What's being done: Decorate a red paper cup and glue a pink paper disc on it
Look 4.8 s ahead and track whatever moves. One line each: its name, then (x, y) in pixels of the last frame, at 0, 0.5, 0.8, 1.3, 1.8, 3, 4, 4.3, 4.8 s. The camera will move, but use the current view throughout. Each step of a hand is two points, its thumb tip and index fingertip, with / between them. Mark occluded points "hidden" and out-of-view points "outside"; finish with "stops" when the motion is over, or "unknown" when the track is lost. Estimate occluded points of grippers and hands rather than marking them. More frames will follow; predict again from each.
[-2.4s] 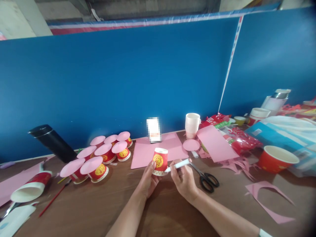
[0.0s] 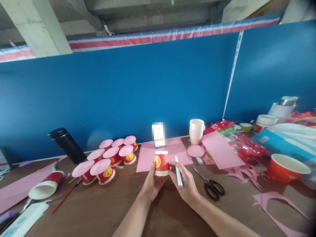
left hand: (155, 162)/(164, 160) (156, 164)/(162, 160) (155, 163)/(160, 160) (159, 163)/(163, 162) stops
right hand: (171, 172)/(170, 164) (175, 172)/(170, 164) (176, 174)/(171, 169) (175, 175)/(171, 176) (174, 175)/(171, 176) (174, 174)/(171, 175) (176, 171)/(173, 174) stops

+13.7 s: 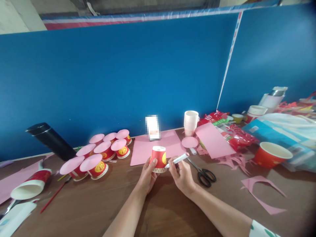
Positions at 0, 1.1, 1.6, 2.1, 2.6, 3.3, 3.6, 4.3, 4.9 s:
left hand: (156, 159)/(159, 156) (153, 158)/(156, 154) (150, 156)/(157, 154) (154, 157)/(158, 156) stops

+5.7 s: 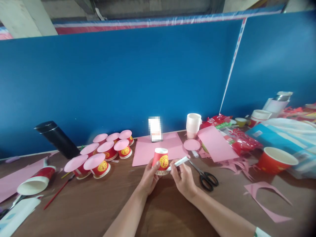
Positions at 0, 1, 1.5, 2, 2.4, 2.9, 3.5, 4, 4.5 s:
left hand: (160, 162)/(162, 157) (159, 161)/(162, 157) (158, 161)/(161, 156) (156, 160)/(159, 156) (157, 160)/(161, 157) (157, 160)/(161, 157) (154, 158)/(158, 158) stops

